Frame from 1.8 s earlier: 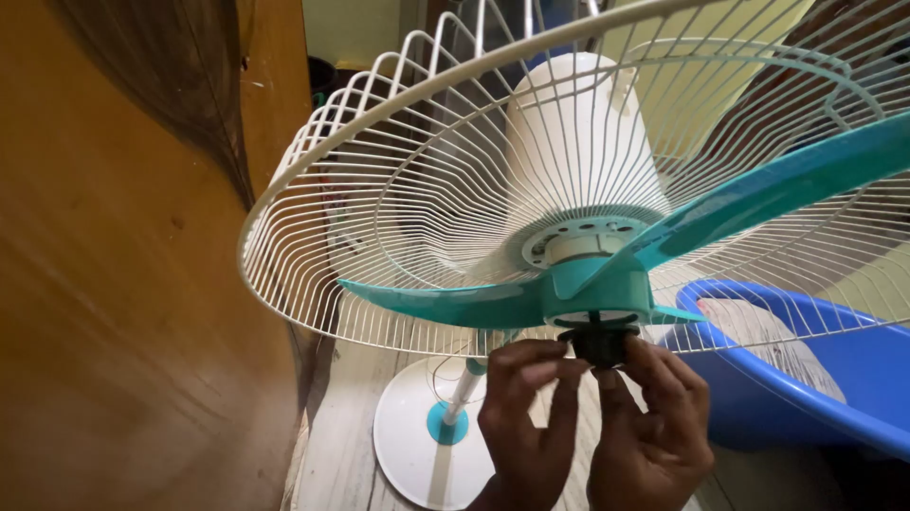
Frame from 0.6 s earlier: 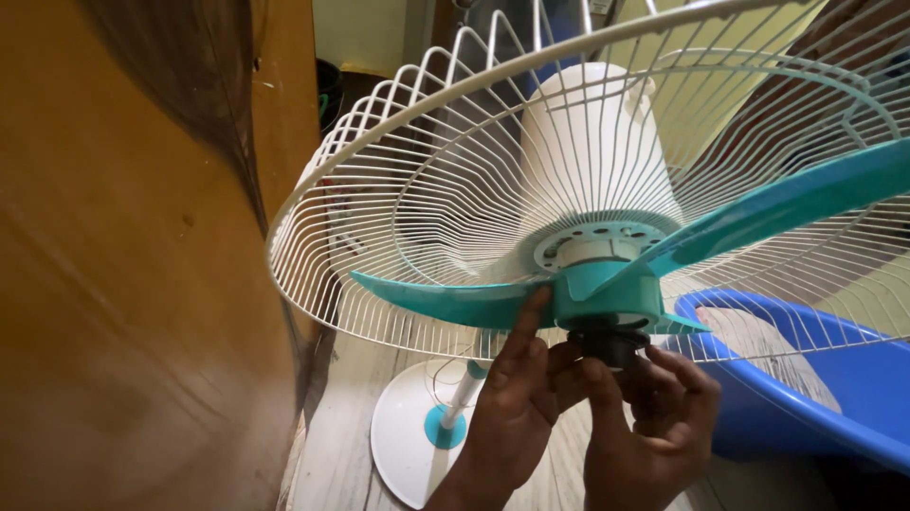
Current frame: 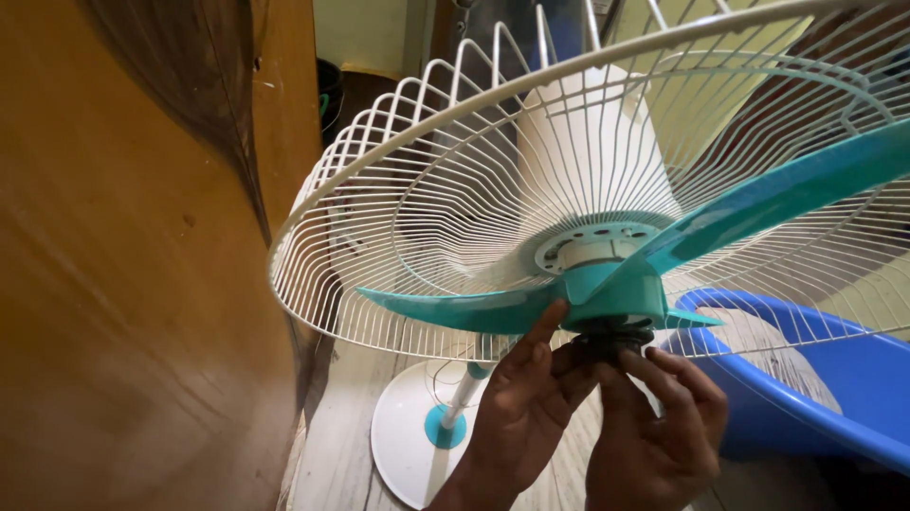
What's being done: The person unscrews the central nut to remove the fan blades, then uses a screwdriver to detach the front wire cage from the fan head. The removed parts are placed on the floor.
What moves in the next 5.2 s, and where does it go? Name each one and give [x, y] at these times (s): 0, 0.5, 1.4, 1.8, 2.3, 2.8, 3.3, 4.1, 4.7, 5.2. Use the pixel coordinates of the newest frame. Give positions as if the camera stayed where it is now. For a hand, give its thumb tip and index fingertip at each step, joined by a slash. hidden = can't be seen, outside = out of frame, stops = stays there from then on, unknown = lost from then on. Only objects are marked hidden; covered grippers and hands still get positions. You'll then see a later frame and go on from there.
left hand: [540, 350]/[561, 304] [547, 351]/[560, 301] [567, 355]/[569, 303] [566, 352]/[573, 301] [565, 352]/[570, 304] [566, 350]/[571, 302] [562, 352]/[567, 303] stops
right hand: [598, 371]/[627, 357] [598, 362]/[644, 361] [587, 369]/[639, 350] [587, 365]/[636, 356] [589, 365]/[621, 354] [584, 367]/[624, 356] [580, 366]/[634, 355] [584, 374]/[662, 368] stops

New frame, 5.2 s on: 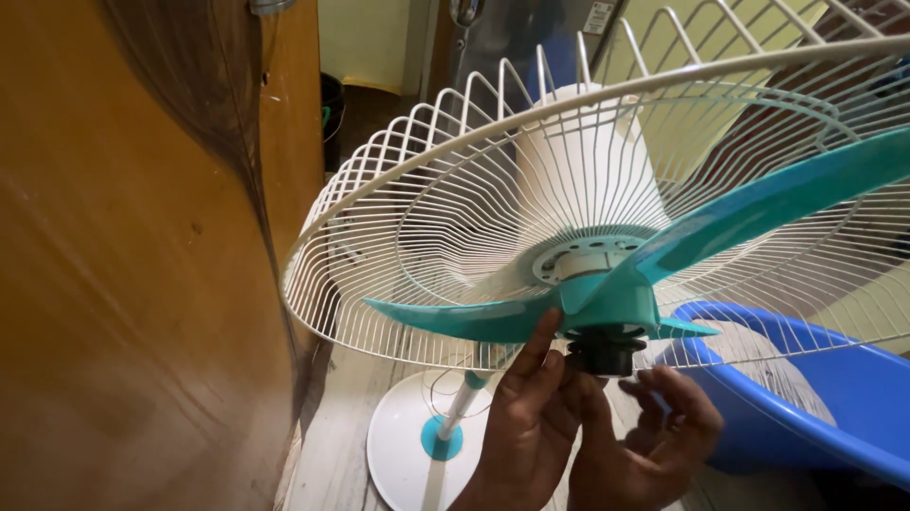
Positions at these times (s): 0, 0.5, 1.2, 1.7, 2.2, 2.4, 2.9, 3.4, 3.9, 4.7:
left hand: [555, 354]/[563, 306] [550, 359]/[560, 314] [542, 351]/[563, 309] [540, 352]/[563, 313] [540, 352]/[563, 310] [536, 353]/[559, 309] [537, 353]/[560, 309] [536, 352]/[558, 309] [534, 355]/[557, 312] [525, 354]/[549, 308]
right hand: [583, 380]/[656, 375] [571, 384]/[627, 376] [584, 370]/[644, 363] [581, 377]/[636, 370] [584, 374]/[637, 366] [577, 376]/[606, 363] [579, 377]/[608, 361] [578, 381]/[614, 364] stops

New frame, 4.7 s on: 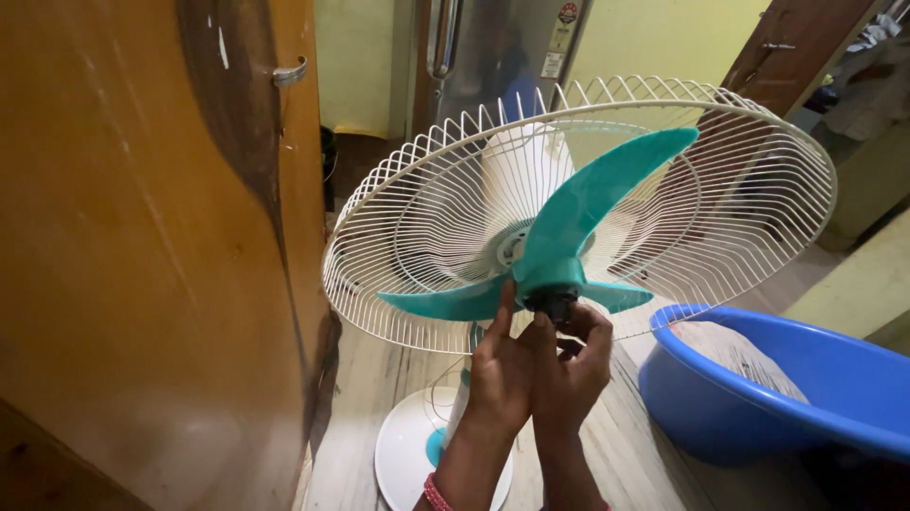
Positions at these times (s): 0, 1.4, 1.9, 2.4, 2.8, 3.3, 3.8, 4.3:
right hand: [542, 318]/[568, 309] [537, 317]/[570, 304] [534, 316]/[565, 302] [540, 317]/[568, 308] [525, 321]/[553, 301] [538, 315]/[547, 299] [525, 319]/[555, 298] [527, 322]/[545, 301]

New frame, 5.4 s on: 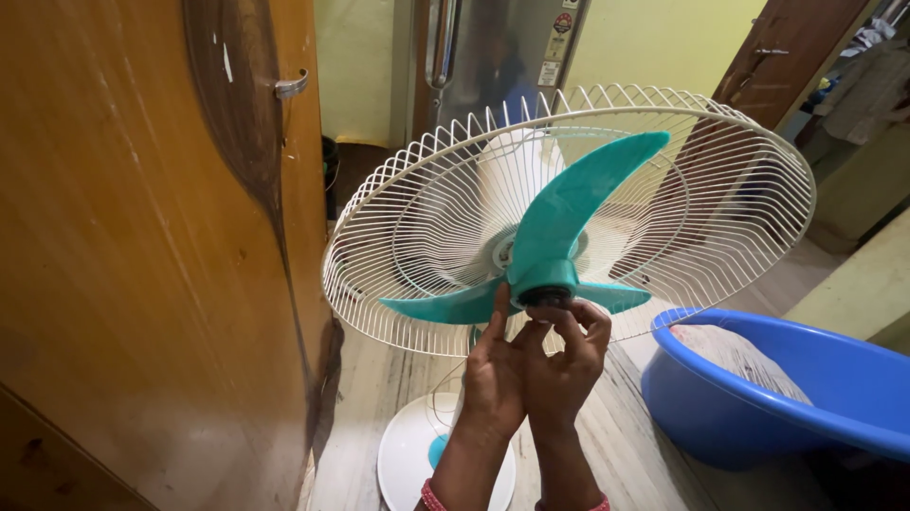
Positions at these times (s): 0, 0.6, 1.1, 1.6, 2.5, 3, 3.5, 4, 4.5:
right hand: [534, 321]/[540, 308] [530, 322]/[558, 303] [529, 321]/[539, 304] [533, 315]/[542, 303] [529, 313]/[556, 306] [540, 308]/[562, 306] [544, 307]/[568, 303] [544, 307]/[568, 302] [538, 305]/[578, 296]

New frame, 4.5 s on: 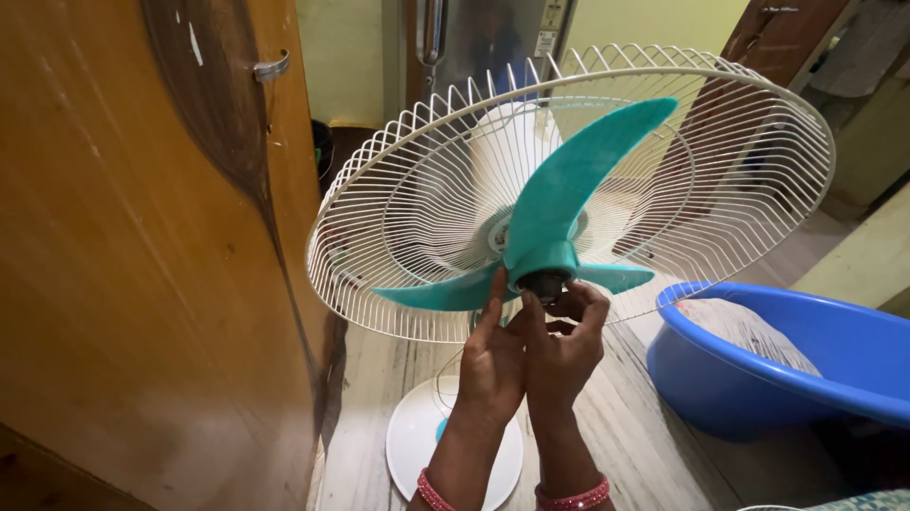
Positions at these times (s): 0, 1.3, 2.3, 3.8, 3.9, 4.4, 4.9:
left hand: [492, 300]/[506, 268] [492, 262]/[539, 266] [507, 261]/[540, 265] stops
right hand: [527, 295]/[566, 284] [516, 297]/[535, 290] [524, 298]/[571, 287] [527, 294]/[556, 283] [523, 297]/[552, 282] [532, 293]/[562, 288] [534, 300]/[539, 283]

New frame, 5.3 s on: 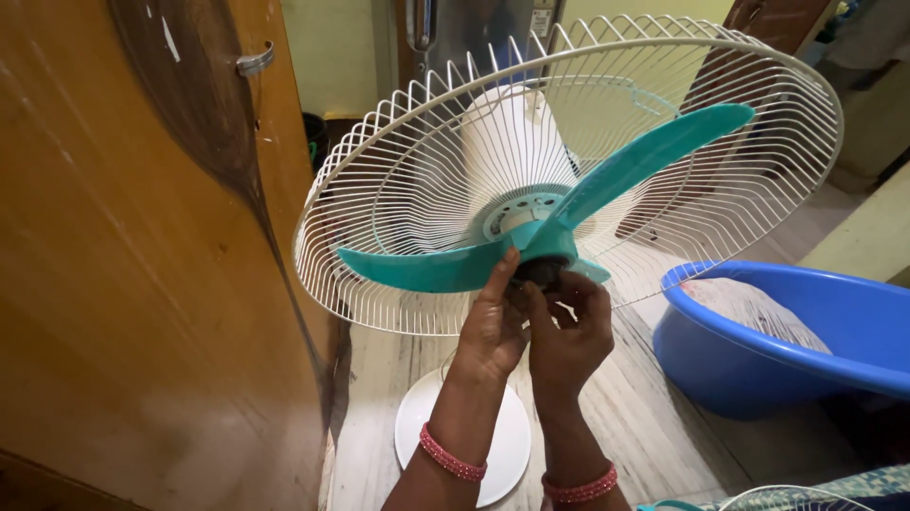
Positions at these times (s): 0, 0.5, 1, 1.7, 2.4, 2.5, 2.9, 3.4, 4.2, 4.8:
right hand: [528, 286]/[560, 273] [530, 292]/[533, 272] [526, 287]/[558, 275] [526, 293]/[533, 271] [521, 289]/[550, 271] [520, 291]/[544, 270] [522, 288]/[521, 271] [524, 285]/[557, 273] [520, 291]/[545, 271] [520, 292]/[535, 275]

